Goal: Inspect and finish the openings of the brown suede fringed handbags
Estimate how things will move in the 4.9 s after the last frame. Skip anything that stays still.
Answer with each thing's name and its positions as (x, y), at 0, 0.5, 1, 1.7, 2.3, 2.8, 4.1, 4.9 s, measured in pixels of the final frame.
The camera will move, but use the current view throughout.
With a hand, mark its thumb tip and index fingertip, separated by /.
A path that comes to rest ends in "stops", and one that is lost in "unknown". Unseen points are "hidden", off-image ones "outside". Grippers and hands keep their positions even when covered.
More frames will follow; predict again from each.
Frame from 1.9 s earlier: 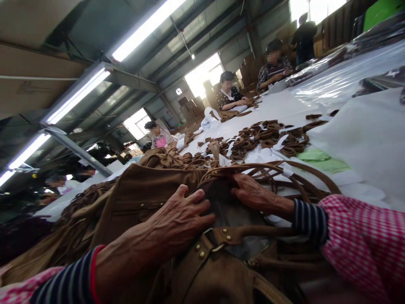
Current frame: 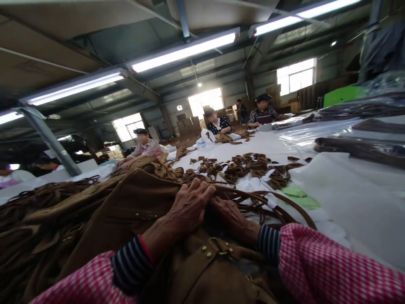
brown suede fringed handbag: (212, 262) (207, 242) (209, 232) (216, 248) (215, 253) (214, 250) (213, 255) (209, 254)
coiled brown strap with white band: hidden hidden hidden (255, 168) (256, 168) (272, 221) stops
left hand: (200, 207)/(214, 196) (203, 203)/(209, 199) (204, 211)/(209, 206) (213, 214)/(213, 216) (213, 212)/(213, 214) (213, 212)/(211, 212) stops
right hand: (214, 206)/(209, 204) (214, 215)/(210, 209) (212, 215)/(207, 208) (272, 175)/(271, 178) (281, 181)/(287, 185) (304, 201)/(298, 203) (299, 202)/(303, 208) (314, 218)/(307, 218)

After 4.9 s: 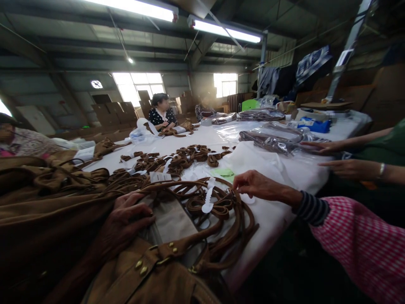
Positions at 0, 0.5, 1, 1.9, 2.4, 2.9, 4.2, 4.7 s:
brown suede fringed handbag: (149, 270) (150, 273) (143, 266) (148, 271) (147, 269) (147, 268) (148, 266) (162, 283)
coiled brown strap with white band: (211, 201) (211, 201) (211, 201) (211, 201) (211, 201) (211, 201) (214, 205) (189, 213)
right hand: (238, 192)/(234, 194) (249, 210)/(245, 214) (267, 204)/(269, 209) (255, 187)/(254, 191) (248, 193)/(246, 196) (255, 183)/(250, 187) (241, 201)/(244, 204) (208, 176)/(214, 179)

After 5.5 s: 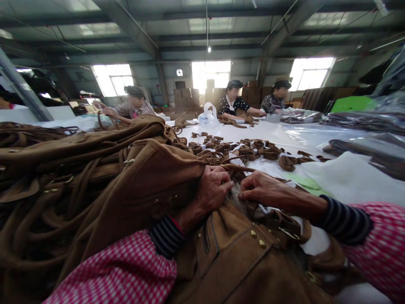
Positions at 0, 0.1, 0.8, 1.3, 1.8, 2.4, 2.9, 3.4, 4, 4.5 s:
brown suede fringed handbag: (237, 253) (237, 254) (238, 255) (238, 253) (237, 252) (234, 240) (236, 236) (238, 248) (238, 244) (238, 242)
coiled brown strap with white band: (278, 223) (279, 224) (280, 225) (281, 225) (276, 223) (276, 223) (280, 221) (286, 223) (280, 217) (269, 212)
left hand: (232, 184)/(230, 190) (232, 184)/(230, 190) (231, 184)/(230, 190) (232, 184)/(231, 190) (233, 183)/(231, 192) (227, 190)/(230, 193) (225, 186)/(228, 184) (235, 186)/(239, 182) (237, 181)/(236, 185) (236, 182)/(232, 179)
right hand: (241, 197)/(250, 202) (241, 197)/(249, 201) (244, 199)/(251, 203) (244, 198)/(249, 203) (238, 196)/(244, 200) (237, 198)/(235, 199) (239, 191)/(244, 194) (259, 195)/(256, 195) (261, 178)/(265, 184) (241, 174)/(244, 178)

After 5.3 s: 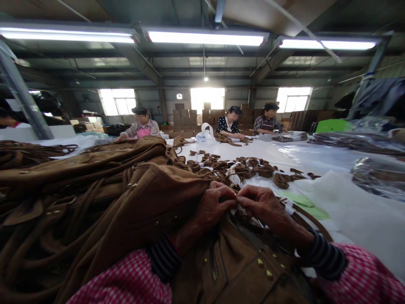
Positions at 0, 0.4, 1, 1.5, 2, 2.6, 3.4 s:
brown suede fringed handbag: (235, 263) (236, 264) (237, 265) (237, 265) (236, 266) (239, 265) (257, 269)
coiled brown strap with white band: (263, 232) (265, 232) (265, 233) (264, 232) (263, 237) (271, 236) (274, 213)
left hand: (238, 203)/(237, 201) (237, 200)/(238, 201) (237, 202)/(238, 202) (239, 201)/(238, 204) (236, 202)/(236, 206) (236, 203)/(237, 207) (235, 201)/(236, 216)
right hand: (236, 199)/(239, 205) (240, 194)/(245, 203) (237, 198)/(241, 200) (238, 198)/(240, 205) (237, 200)/(240, 209) (244, 196)/(245, 203) (287, 208)/(275, 205)

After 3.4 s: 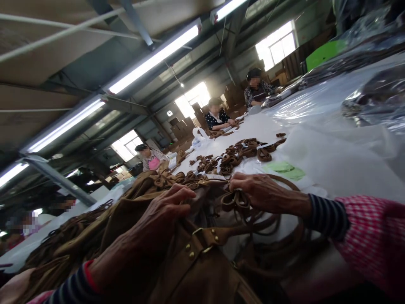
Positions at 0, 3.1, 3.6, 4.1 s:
brown suede fringed handbag: (199, 262) (199, 268) (202, 260) (184, 260)
left hand: (184, 214)/(185, 226) (159, 252)/(169, 245) (205, 191)/(205, 187) outside/(292, 278)
right hand: (246, 193)/(236, 195) (242, 190)/(237, 186) (245, 170)/(240, 166) (213, 168)/(213, 163)

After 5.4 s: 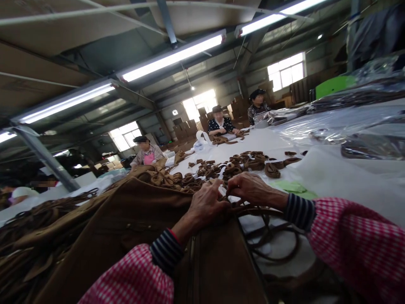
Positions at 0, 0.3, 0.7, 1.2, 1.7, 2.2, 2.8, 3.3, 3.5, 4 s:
left hand: (229, 205)/(226, 188) (227, 205)/(227, 189) (218, 196)/(218, 186) (220, 198)/(219, 184) (220, 198)/(217, 186) (224, 198)/(220, 188) (221, 197)/(218, 192) (220, 200)/(227, 196) (219, 201)/(233, 200) (225, 206)/(225, 206)
right hand: (231, 194)/(232, 197) (232, 188)/(229, 190) (238, 188)/(239, 191) (235, 182)/(239, 186) (243, 192)/(241, 192) (237, 197)/(235, 199) (235, 198)/(237, 201) (240, 203)/(238, 204) (234, 202)/(234, 203) (235, 215)/(243, 218)

